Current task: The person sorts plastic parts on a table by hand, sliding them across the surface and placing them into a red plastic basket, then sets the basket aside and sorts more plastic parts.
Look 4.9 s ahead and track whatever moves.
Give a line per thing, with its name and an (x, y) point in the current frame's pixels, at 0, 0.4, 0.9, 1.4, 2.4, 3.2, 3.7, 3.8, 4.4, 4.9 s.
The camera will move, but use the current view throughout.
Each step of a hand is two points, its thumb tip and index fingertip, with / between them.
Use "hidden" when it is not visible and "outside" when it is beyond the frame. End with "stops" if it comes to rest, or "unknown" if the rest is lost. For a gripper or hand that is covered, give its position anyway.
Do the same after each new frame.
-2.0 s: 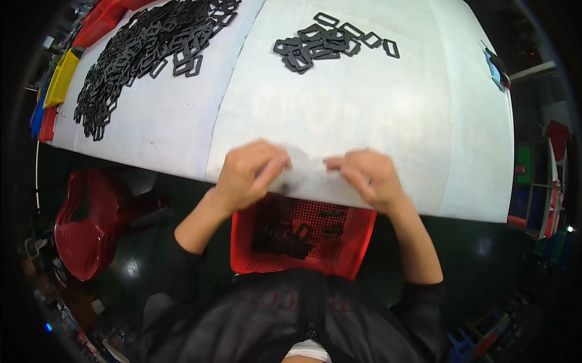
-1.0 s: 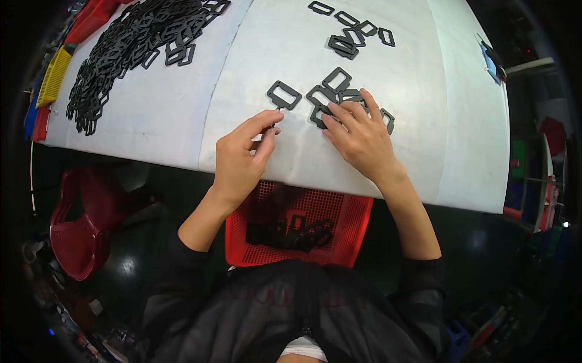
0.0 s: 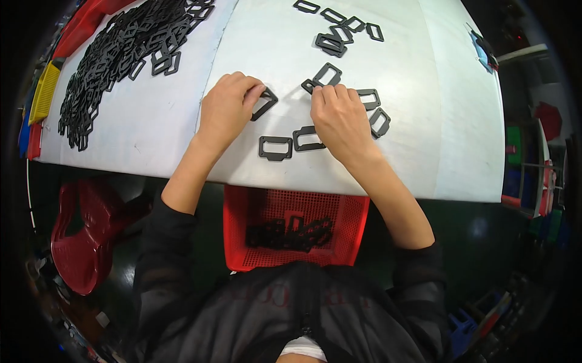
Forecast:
black plastic frame: (327, 75) (332, 74) (339, 75) (324, 76) (292, 79) hidden hidden hidden hidden hidden
black plastic frame: (311, 87) (295, 119) (295, 119) (295, 119) (295, 119) hidden hidden hidden hidden hidden
black plastic frame: (367, 99) (368, 98) (356, 85) (365, 86) (365, 86) hidden hidden hidden hidden hidden
black plastic frame: hidden (345, 101) (341, 101) (332, 106) (332, 106) hidden hidden hidden hidden hidden
black plastic frame: (378, 123) (378, 123) (382, 126) (385, 130) (374, 158) hidden hidden hidden hidden hidden
black plastic frame: hidden hidden hidden hidden hidden hidden hidden hidden (337, 120) (361, 126)
left hand: (259, 88)/(257, 83) (325, 76)/(323, 63) (331, 83)/(327, 69) (328, 99)/(313, 90) (277, 113)/(271, 87) (283, 139)/(291, 122) (328, 22)/(327, 9) (325, 34)/(323, 19) (281, 145)/(285, 124) (319, 154)/(324, 130)
right hand: (322, 105)/(322, 96) (368, 102)/(369, 88) (343, 109)/(354, 89) (380, 132)/(379, 113) (356, 148)/(370, 129) (352, 149)/(363, 119) (333, 27)/(338, 14) (329, 42)/(331, 25) (333, 152)/(343, 125) (363, 136)/(366, 121)

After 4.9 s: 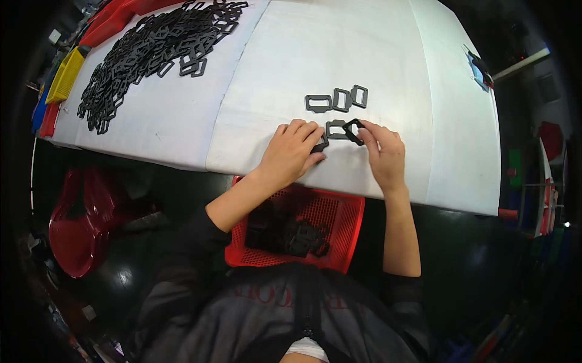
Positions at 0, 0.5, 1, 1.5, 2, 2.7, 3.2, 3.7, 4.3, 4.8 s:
red plastic basket: (296, 227) (296, 227) (296, 227) (296, 227) (296, 227) (296, 227) (282, 238) (257, 164) (343, 75) (393, 85)
black plastic frame: (318, 103) (318, 103) (304, 102) (302, 101) (299, 101) hidden hidden hidden hidden hidden
black plastic frame: (342, 100) (342, 100) (342, 100) (340, 90) (325, 92) hidden hidden hidden hidden hidden
black plastic frame: (359, 96) (359, 96) (359, 96) (354, 102) (346, 111) hidden hidden hidden hidden hidden
black plastic frame: (356, 132) (371, 145) (373, 141) (375, 137) hidden hidden hidden hidden hidden hidden
left hand: (318, 150)/(323, 130) (311, 122)/(315, 110) (306, 91)/(307, 83) (336, 96)/(331, 89) (303, 86)/(307, 76) (282, 214)/(291, 196) (230, 262)/(227, 241) (170, 252)/(177, 237) (173, 164)/(173, 164) (188, 196)/(188, 194)
right hand: (356, 137)/(358, 124) (362, 141)/(365, 126) (344, 132)/(342, 121) (347, 94)/(355, 86) (351, 116)/(355, 102) (316, 223)/(317, 198) (344, 259)/(349, 240) (372, 209)/(385, 146) (385, 98)/(391, 75) (411, 97)/(429, 94)

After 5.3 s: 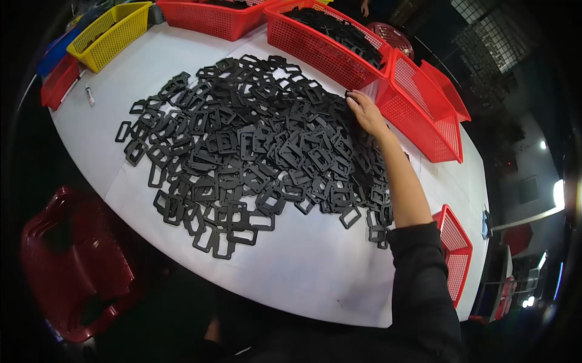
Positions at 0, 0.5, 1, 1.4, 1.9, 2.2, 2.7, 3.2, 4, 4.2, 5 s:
red plastic basket: (454, 254) (454, 254) (454, 254) (454, 254) (434, 259) (400, 309) (287, 338) (297, 336) (308, 340) (309, 340) (320, 342)
left hand: (218, 313)/(216, 307) (322, 283)/(336, 266) (348, 268)/(364, 256) (392, 340)/(403, 327) unknown
right hand: (349, 104)/(349, 98) (348, 132)/(348, 129) (388, 159)/(395, 144) (494, 259)/(496, 250) (455, 294)/(451, 291) (429, 350)/(428, 344) outside/(340, 355) (340, 358)/(341, 347) (349, 352)/(348, 345) (348, 352)/(349, 346) (364, 265)/(373, 247)

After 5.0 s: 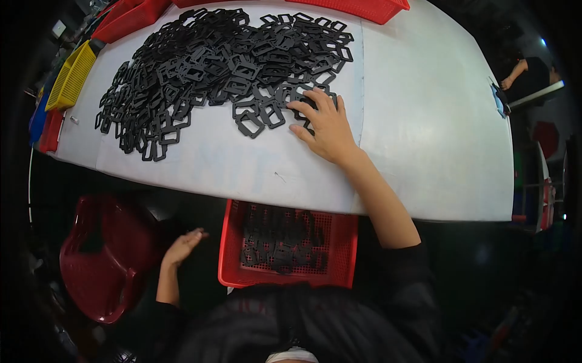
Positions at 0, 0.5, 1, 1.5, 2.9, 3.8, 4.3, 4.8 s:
black plastic frame: hidden (341, 146) (355, 162) (355, 162) (355, 162) hidden hidden hidden
black plastic frame: hidden hidden (310, 163) hidden (296, 166) hidden hidden hidden
black plastic frame: hidden hidden (337, 111) (365, 131) (359, 136) hidden hidden hidden
black plastic frame: hidden (326, 128) (326, 128) (333, 144) (305, 137) hidden hidden hidden
left hand: (193, 228)/(194, 227) (298, 138)/(294, 120) (314, 146)/(315, 125) (334, 151)/(332, 130) (287, 135)/(291, 126) (284, 193)/(292, 182) (295, 158)/(303, 143) (309, 151)/(312, 130)
right hand: (294, 128)/(295, 104) (337, 153)/(344, 131) (349, 130)/(348, 115) (371, 125)/(369, 117) (327, 103)/(331, 83) (342, 148)/(338, 141) (310, 80)/(310, 67) (335, 160)/(342, 134)

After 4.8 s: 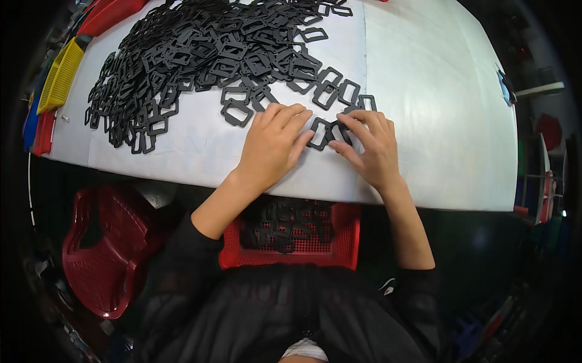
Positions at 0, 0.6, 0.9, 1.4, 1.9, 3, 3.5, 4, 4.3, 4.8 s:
black plastic frame: (319, 133) (306, 162) (306, 162) (306, 162) (306, 162) hidden hidden hidden hidden hidden
black plastic frame: (341, 135) (343, 169) (342, 172) (342, 172) (342, 172) hidden hidden hidden hidden hidden
black plastic frame: hidden (359, 121) (350, 123) (340, 148) (340, 148) hidden hidden hidden hidden hidden
black plastic frame: (367, 104) (367, 104) (367, 104) (370, 104) (379, 131) hidden hidden hidden hidden hidden
black plastic frame: hidden hidden hidden hidden hidden hidden hidden (296, 116) (299, 117) (286, 132)
left hand: (305, 136)/(309, 113) (301, 151)/(304, 141) (329, 106)/(325, 86) (337, 112)/(334, 99) (333, 109)/(334, 97) (273, 197)/(279, 180) (268, 133)/(255, 105) (280, 150)/(281, 145) (295, 127)/(293, 106) (285, 128)/(283, 120)
right hand: (334, 145)/(342, 117) (351, 154)/(350, 139) (360, 131)/(357, 119) (362, 111)/(373, 100) (356, 88)/(352, 78) (321, 198)/(318, 179) (264, 105)/(259, 85) (327, 158)/(331, 136) (324, 144)/(337, 124) (313, 129)/(331, 125)

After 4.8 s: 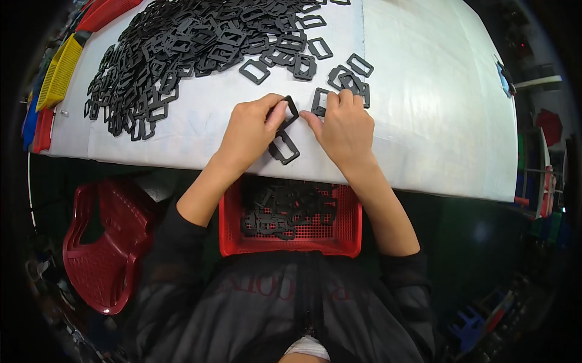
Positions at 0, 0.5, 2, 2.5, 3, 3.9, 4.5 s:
black plastic frame: hidden hidden (324, 106) (313, 133) (313, 133) (313, 133) hidden
black plastic frame: hidden hidden (345, 131) (339, 147) (339, 147) (339, 147) hidden
black plastic frame: hidden hidden (357, 76) (348, 79) (340, 121) (340, 121) hidden
black plastic frame: (360, 65) (360, 65) (360, 65) (360, 65) (356, 57) (342, 87) hidden
black plastic frame: hidden hidden (309, 66) (308, 62) (317, 110) (317, 110) hidden
left hand: (285, 107)/(283, 101) (251, 97)/(257, 75) (314, 112)/(318, 99) (311, 84)/(310, 70) (308, 73)/(307, 57) (301, 90)/(304, 80) (313, 72)/(312, 70)
right hand: (313, 110)/(331, 106) (340, 116)/(344, 103) (357, 131)/(356, 122) (357, 97)/(359, 98) (357, 73)/(362, 62) (340, 82)/(343, 78) (332, 23)/(336, 15)

